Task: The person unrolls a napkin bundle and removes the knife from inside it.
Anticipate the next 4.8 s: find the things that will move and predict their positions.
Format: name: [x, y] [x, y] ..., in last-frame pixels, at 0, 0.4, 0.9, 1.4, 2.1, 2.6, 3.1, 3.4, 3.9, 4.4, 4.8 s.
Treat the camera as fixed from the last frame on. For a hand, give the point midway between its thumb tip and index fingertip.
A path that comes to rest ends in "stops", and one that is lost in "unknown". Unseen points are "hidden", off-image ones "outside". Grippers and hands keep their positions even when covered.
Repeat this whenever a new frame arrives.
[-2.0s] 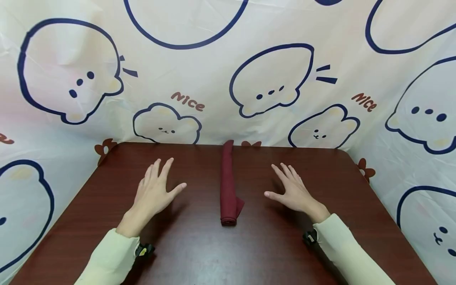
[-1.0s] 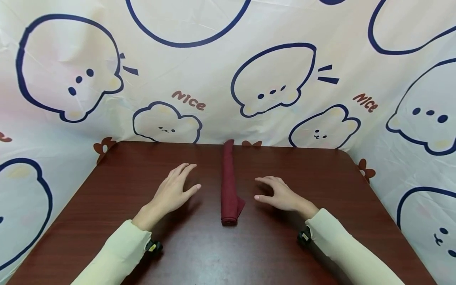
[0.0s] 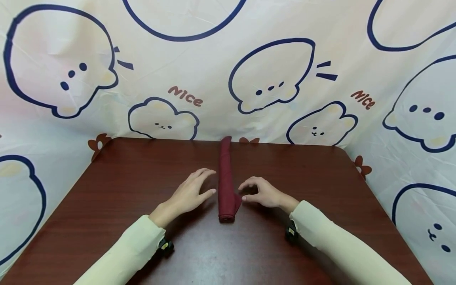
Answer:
dark red cloth napkin: [227, 184] [227, 184] [228, 186] [227, 183] [222, 189] [218, 189] [218, 190] [218, 190] [217, 191] [213, 192] [210, 192]
left hand: [211, 181] [220, 184] [228, 191] [229, 195] [217, 195] [210, 194] [210, 192] [216, 189] [220, 195] [210, 195] [203, 195]

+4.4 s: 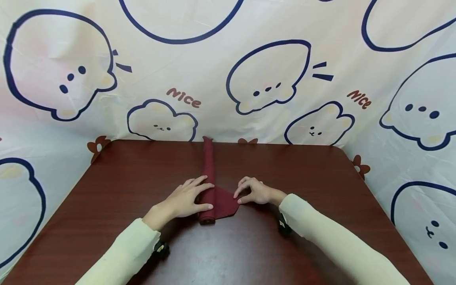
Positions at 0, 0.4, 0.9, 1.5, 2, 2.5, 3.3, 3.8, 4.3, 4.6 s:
dark red cloth napkin: [212, 192] [209, 192] [208, 193] [209, 192] [209, 192] [211, 194] [204, 192] stops
left hand: [209, 196] [202, 196] [200, 196] [199, 195] [201, 193] [214, 194] [196, 194] [183, 195] [184, 195] [185, 191]

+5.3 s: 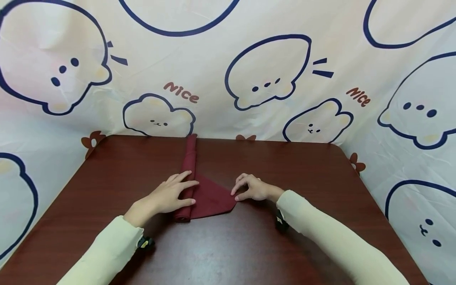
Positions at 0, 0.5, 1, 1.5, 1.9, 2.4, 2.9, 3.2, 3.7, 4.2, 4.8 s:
dark red cloth napkin: [198, 190] [194, 189] [190, 189] [193, 190] [206, 192] [223, 192] [236, 190] stops
left hand: [193, 192] [179, 190] [168, 191] [171, 193] [185, 195] [202, 196] [217, 193] [218, 193] [220, 193] [225, 190] [227, 198]
right hand: [228, 198] [229, 197] [229, 198] [232, 198] [245, 201] [261, 201] [275, 198] stops

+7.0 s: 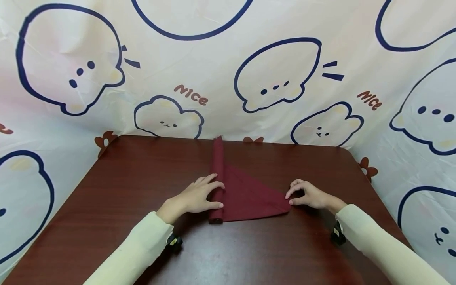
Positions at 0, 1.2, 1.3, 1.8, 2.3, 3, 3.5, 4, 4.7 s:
dark red cloth napkin: [237, 192] [233, 192] [233, 192] [232, 192] [233, 192] [234, 192] [232, 192] [230, 192] [226, 191]
left hand: [219, 197] [204, 197] [204, 198] [203, 197] [203, 197] [218, 193] [213, 196] [206, 195] [194, 194]

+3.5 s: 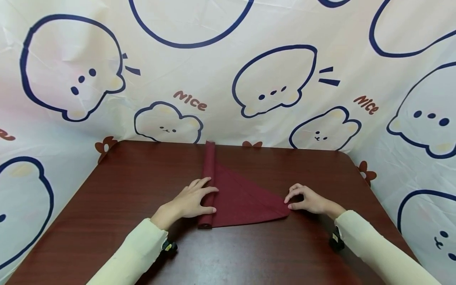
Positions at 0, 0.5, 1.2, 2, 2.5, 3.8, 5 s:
left hand: [212, 200] [205, 199] [193, 199] [191, 197] [191, 197] [190, 197] [202, 201]

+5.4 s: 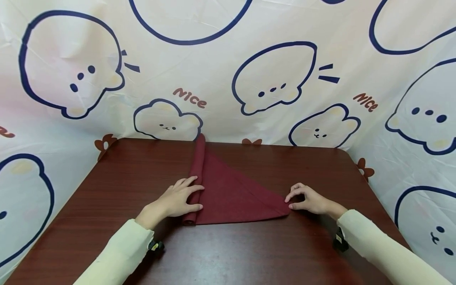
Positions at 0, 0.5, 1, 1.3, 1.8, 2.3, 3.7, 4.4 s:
dark red cloth napkin: [222, 192] [219, 191] [215, 191] [215, 190] [216, 191] [215, 191] [212, 190] [209, 189]
left hand: [199, 197] [191, 195] [178, 195] [176, 195] [189, 196] [186, 199] [178, 196] [168, 196]

